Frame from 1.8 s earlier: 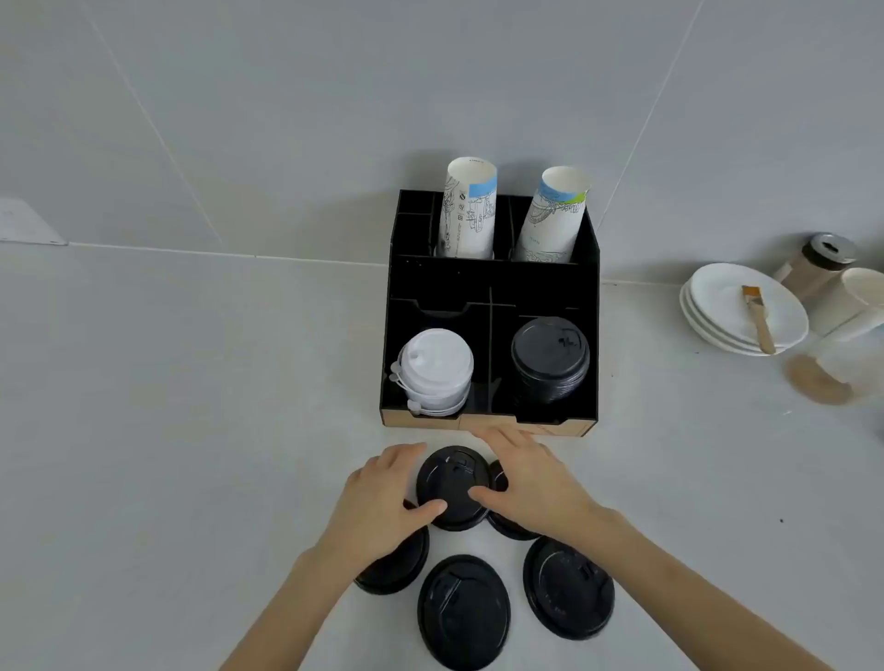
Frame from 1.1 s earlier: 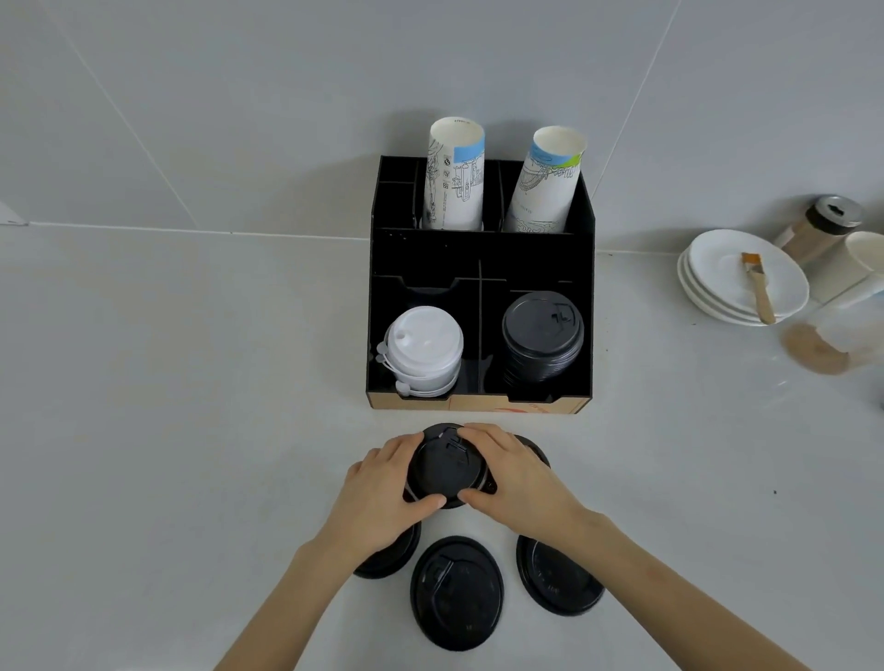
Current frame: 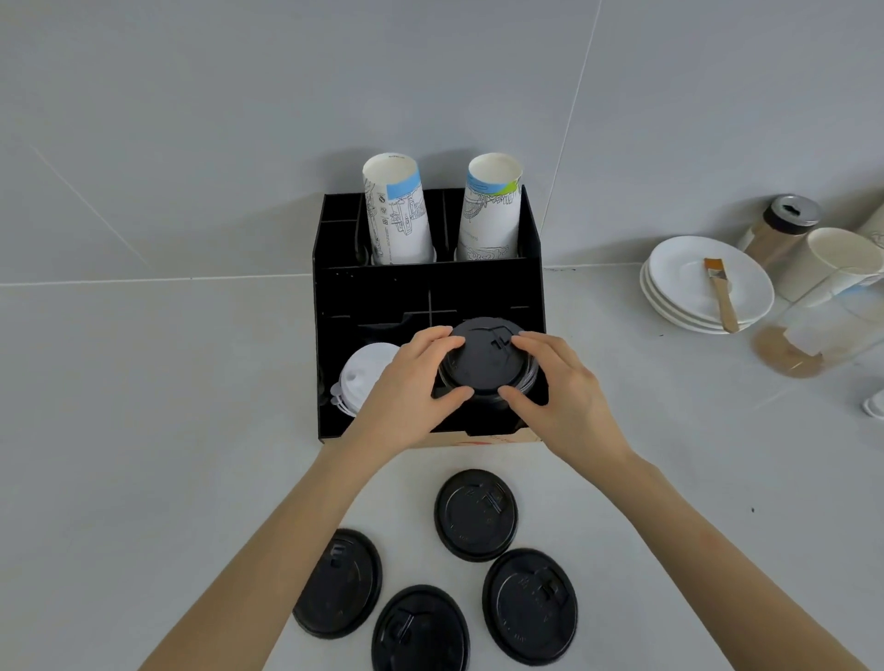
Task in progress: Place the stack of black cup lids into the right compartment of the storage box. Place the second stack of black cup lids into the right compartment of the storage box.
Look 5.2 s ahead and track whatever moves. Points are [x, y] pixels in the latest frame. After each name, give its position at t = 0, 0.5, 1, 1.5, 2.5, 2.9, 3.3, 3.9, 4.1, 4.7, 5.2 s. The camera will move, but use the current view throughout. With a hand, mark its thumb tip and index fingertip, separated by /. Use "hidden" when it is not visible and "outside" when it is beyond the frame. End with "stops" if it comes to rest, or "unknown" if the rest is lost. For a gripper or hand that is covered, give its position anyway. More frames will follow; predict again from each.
black plastic cup lid stack: [475, 515] [475, 515] [475, 515] [475, 515] [477, 514] [473, 513] [478, 477] [496, 381] [500, 359] stops
left hand: [471, 384]/[465, 330] [484, 375]/[483, 322] [497, 378]/[489, 324] [495, 382]/[485, 325] [469, 539]/[459, 468] [468, 534]/[458, 461] [472, 500]/[459, 428] [479, 408]/[472, 345] [486, 385]/[477, 322] [500, 377]/[484, 321] [497, 375]/[484, 324]
right hand: [503, 385]/[510, 334] [520, 383]/[526, 340] [534, 385]/[534, 347] [531, 390]/[536, 342] [486, 535]/[489, 468] [489, 533]/[485, 469] [497, 504]/[500, 436] [513, 415]/[520, 352] [516, 387]/[527, 330] [509, 380]/[527, 332] [509, 381]/[529, 336]

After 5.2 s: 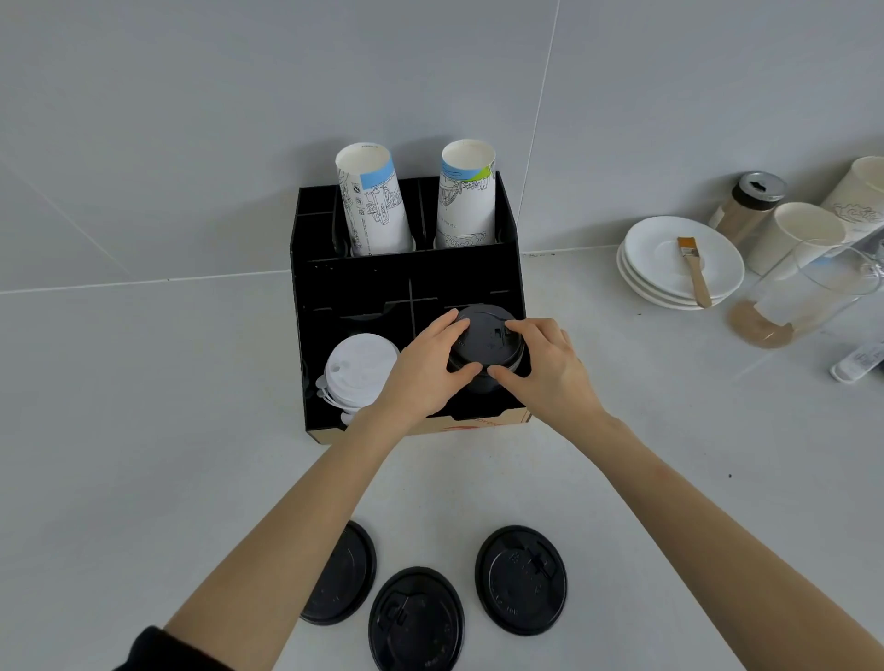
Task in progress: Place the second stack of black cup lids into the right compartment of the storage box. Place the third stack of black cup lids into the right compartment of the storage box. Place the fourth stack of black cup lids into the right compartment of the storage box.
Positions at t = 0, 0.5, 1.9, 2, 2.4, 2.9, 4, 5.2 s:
black plastic cup lid stack: [521, 580] [521, 580] [514, 568] [511, 556] [500, 497] [492, 373] [484, 335] [483, 337]
left hand: [479, 359]/[465, 309] [476, 407]/[467, 350] [513, 595]/[491, 507] [517, 592]/[489, 494] [509, 537]/[484, 441] [489, 406]/[469, 331] [468, 356]/[467, 310] [412, 453]/[417, 406]
right hand: [491, 363]/[509, 319] [517, 385]/[528, 337] [528, 602]/[535, 519] [523, 590]/[532, 509] [510, 533]/[522, 457] [503, 409]/[521, 343] [506, 361]/[514, 327] [477, 480]/[468, 428]

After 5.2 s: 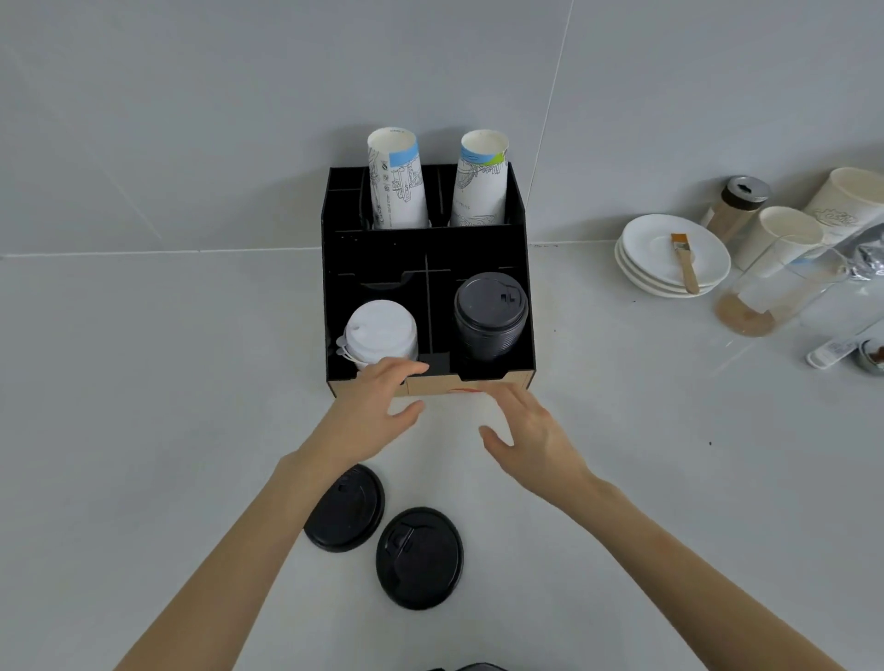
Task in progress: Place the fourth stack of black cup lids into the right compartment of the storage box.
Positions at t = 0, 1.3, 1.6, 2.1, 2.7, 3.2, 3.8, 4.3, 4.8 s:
black plastic cup lid stack: [418, 558] [429, 547] [448, 532] [452, 534] [465, 504] [470, 451] [470, 401] [484, 336] [497, 297]
left hand: [425, 395]/[430, 356] [424, 550]/[415, 493] [454, 560]/[440, 479] [454, 567]/[437, 481] [452, 521]/[435, 457] [469, 487]/[437, 407] [472, 429]/[442, 352] [477, 357]/[465, 298] [496, 321]/[484, 263]
right hand: [482, 423]/[475, 378] [444, 536]/[434, 488] [463, 524]/[456, 477] [471, 526]/[464, 483] [487, 498]/[489, 465] [500, 442]/[499, 421] [488, 434]/[501, 372] [496, 358]/[518, 312] [490, 324]/[528, 284]

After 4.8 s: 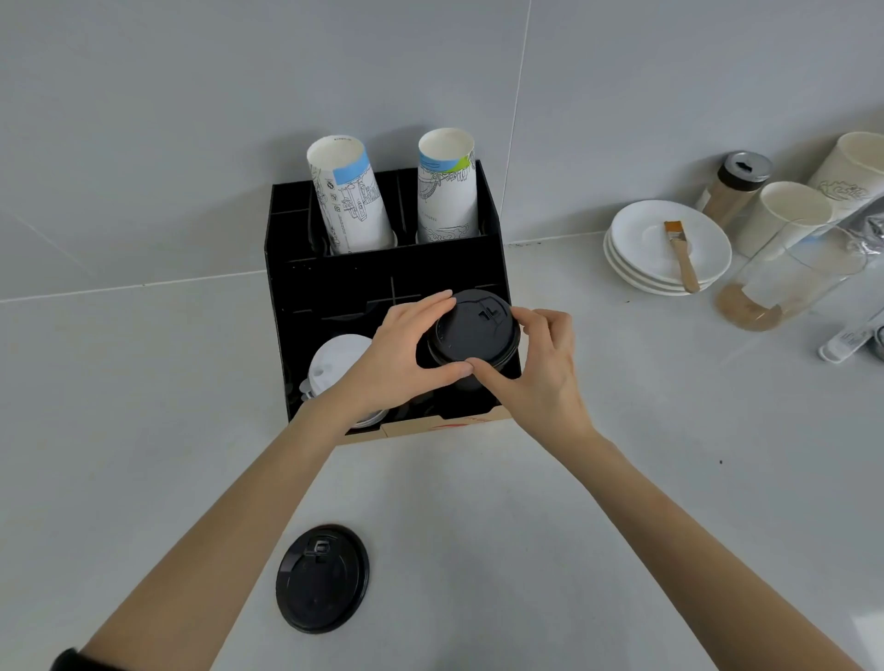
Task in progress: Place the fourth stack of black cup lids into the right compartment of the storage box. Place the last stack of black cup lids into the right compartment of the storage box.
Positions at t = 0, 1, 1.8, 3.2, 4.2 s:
black plastic cup lid stack: [322, 578] [322, 578] [322, 578] [323, 578] [418, 393]
left hand: [474, 363]/[456, 291] [457, 333]/[454, 282] [356, 405]/[356, 358] [309, 631]/[291, 541] [405, 425]/[390, 353]
right hand: [468, 363]/[508, 311] [458, 362]/[507, 320] [432, 426]/[448, 371] [342, 597]/[331, 526] [429, 427]/[441, 367]

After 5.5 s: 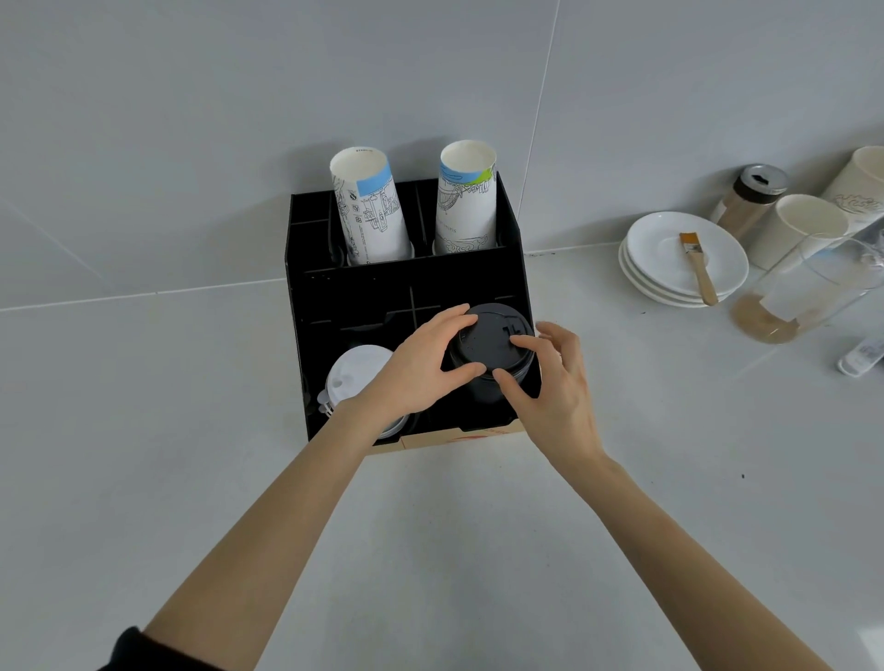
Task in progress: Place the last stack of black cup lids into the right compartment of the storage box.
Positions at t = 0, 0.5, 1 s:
left hand: [483, 362]/[476, 307] [484, 364]/[475, 310] [472, 353]/[458, 297]

